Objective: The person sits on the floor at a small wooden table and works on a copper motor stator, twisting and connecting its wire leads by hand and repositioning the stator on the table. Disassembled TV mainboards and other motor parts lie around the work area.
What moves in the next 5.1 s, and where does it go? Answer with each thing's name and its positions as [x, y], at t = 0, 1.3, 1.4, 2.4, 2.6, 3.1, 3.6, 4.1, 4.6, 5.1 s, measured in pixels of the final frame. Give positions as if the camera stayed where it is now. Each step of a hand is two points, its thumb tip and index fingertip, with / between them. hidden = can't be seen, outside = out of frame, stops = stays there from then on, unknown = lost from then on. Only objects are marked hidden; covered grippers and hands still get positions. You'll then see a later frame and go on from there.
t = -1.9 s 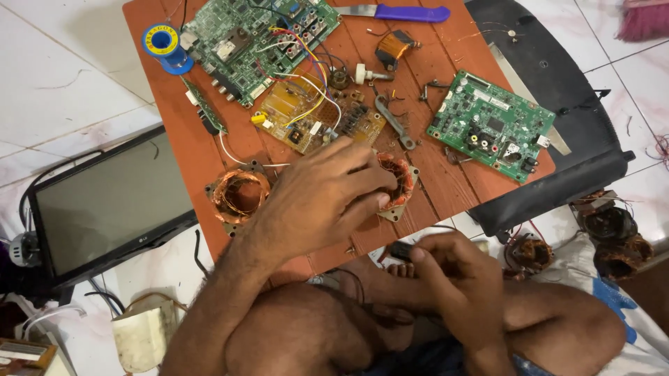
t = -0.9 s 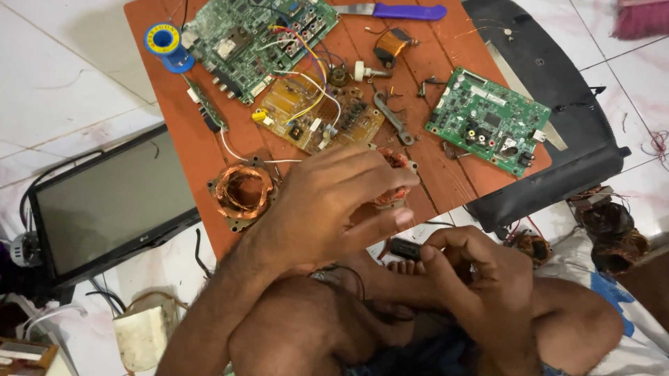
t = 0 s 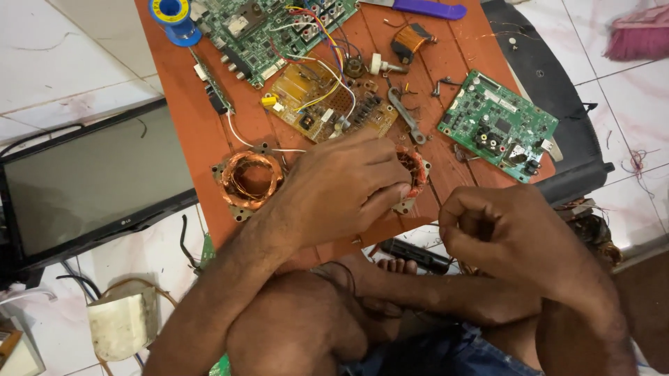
thin copper wire strand: hidden hidden hidden [418, 176] [425, 143] [418, 141] [412, 140] [407, 138] hidden hidden
left hand: [402, 186]/[400, 184] [397, 184]/[399, 177] [397, 185]/[401, 175] [411, 171]/[414, 167] [408, 156]/[415, 141] [409, 174]/[411, 144] [418, 153]/[417, 151] [401, 139]/[401, 129] [424, 226]/[403, 142] [399, 178]/[410, 169]
right hand: [453, 242]/[453, 242] [427, 234]/[432, 227] [426, 233]/[431, 225] [402, 189]/[403, 187] [501, 112]/[494, 117] unknown

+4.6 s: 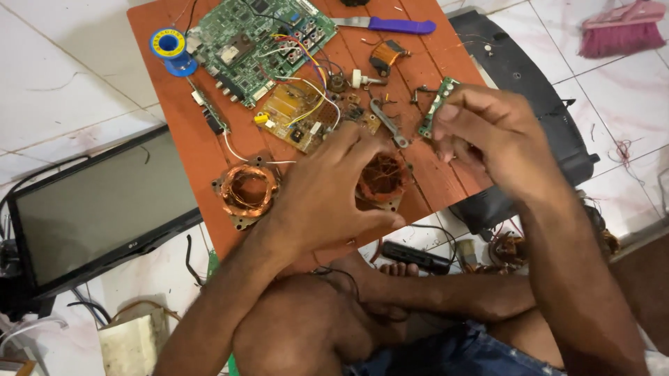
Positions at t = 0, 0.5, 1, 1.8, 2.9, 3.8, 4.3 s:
thin copper wire strand: hidden hidden hidden [410, 170] [396, 179] hidden hidden
left hand: [408, 224]/[384, 148] [382, 182]/[391, 172] [376, 179]/[385, 170] [384, 183]/[384, 171] [379, 179]/[379, 179] [375, 187]/[380, 182] [377, 191]/[380, 187]
right hand: [445, 116]/[437, 134] [475, 174]/[458, 175] [455, 187]/[440, 187] [422, 172]/[414, 164] [404, 189]/[401, 180] [403, 182]/[394, 179] [404, 185]/[392, 188]

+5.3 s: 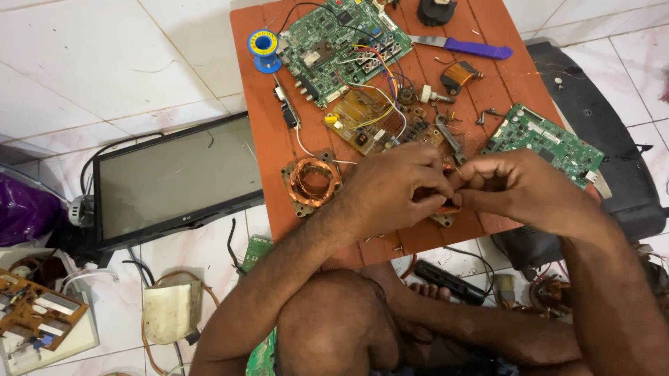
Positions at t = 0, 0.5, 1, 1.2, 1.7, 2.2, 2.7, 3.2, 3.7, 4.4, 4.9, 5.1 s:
copper-wound motor stator: [439, 193] [439, 191] [438, 187] [443, 189] [443, 187] [443, 187] [444, 186] [444, 184] [446, 184] [441, 174] stops
thin copper wire strand: hidden hidden [466, 184] [468, 192] [465, 198] [467, 197] [469, 199] [472, 199] [475, 193] [475, 173] [467, 171] [473, 170]
left hand: [435, 197]/[442, 195] [437, 199]/[437, 195] [436, 195]/[440, 190] [439, 196]/[438, 191] [441, 196]/[441, 192] [445, 197]/[453, 189] [447, 198]/[455, 195] [448, 207]/[452, 199] [460, 202]/[465, 187] [516, 234]/[504, 234] [563, 318]/[567, 312] [547, 324]/[561, 317]
right hand: [464, 201]/[449, 198] [462, 200]/[448, 198] [483, 194]/[467, 190] [490, 204]/[478, 203] [482, 208]/[472, 203] [481, 208]/[471, 201] [482, 207]/[473, 203] [488, 206]/[480, 202] [483, 200]/[477, 192] [486, 186]/[484, 178] [484, 182]/[481, 176] [488, 177]/[485, 170]

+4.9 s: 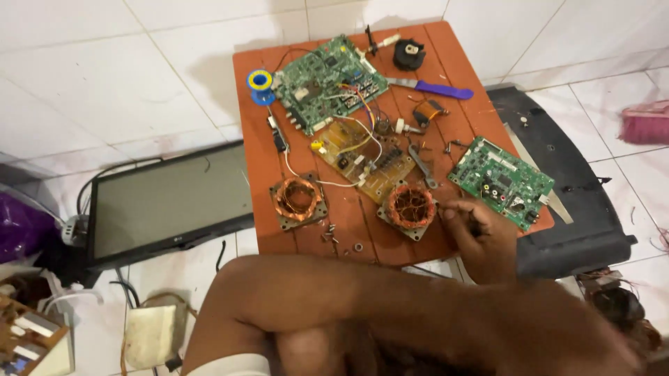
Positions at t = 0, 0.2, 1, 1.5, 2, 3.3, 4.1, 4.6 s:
left hand: [527, 346]/[531, 340] [515, 353]/[528, 347] [493, 334]/[498, 322] [490, 332]/[496, 323] [494, 328]/[496, 319] [491, 328]/[494, 321] [498, 329]/[500, 322] [487, 331]/[493, 322]

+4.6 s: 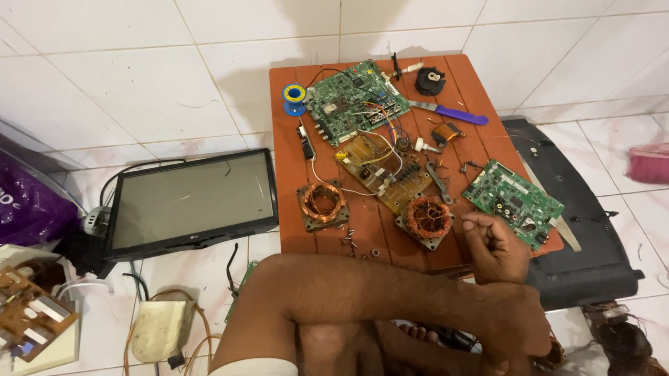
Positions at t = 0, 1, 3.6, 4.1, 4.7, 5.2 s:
left hand: [497, 354]/[503, 345] [591, 340]/[592, 327] [549, 197]/[542, 204] [538, 186]/[539, 194] [477, 209]/[471, 213] [517, 298]/[514, 300]
right hand: [470, 225]/[467, 219] [576, 336]/[557, 334] outside/[657, 354] outside outside [548, 308]/[551, 299]

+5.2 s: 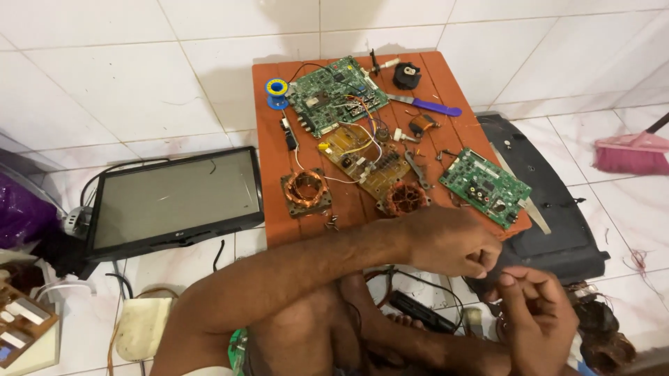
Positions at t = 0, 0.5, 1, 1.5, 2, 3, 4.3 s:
thin copper wire strand: [499, 272] [496, 269] [493, 266] hidden hidden [491, 269] [485, 263]
left hand: [475, 271]/[472, 273] [470, 248]/[469, 255] [473, 260]/[474, 262] [463, 261]/[454, 257] [461, 262]/[448, 257] [471, 262]/[478, 255] [465, 253]/[464, 254]
right hand: [506, 282]/[508, 274] [497, 282]/[497, 271] [505, 280]/[505, 274] [488, 283]/[493, 278] [488, 291]/[492, 282] [503, 290]/[507, 285] [498, 283]/[501, 276]

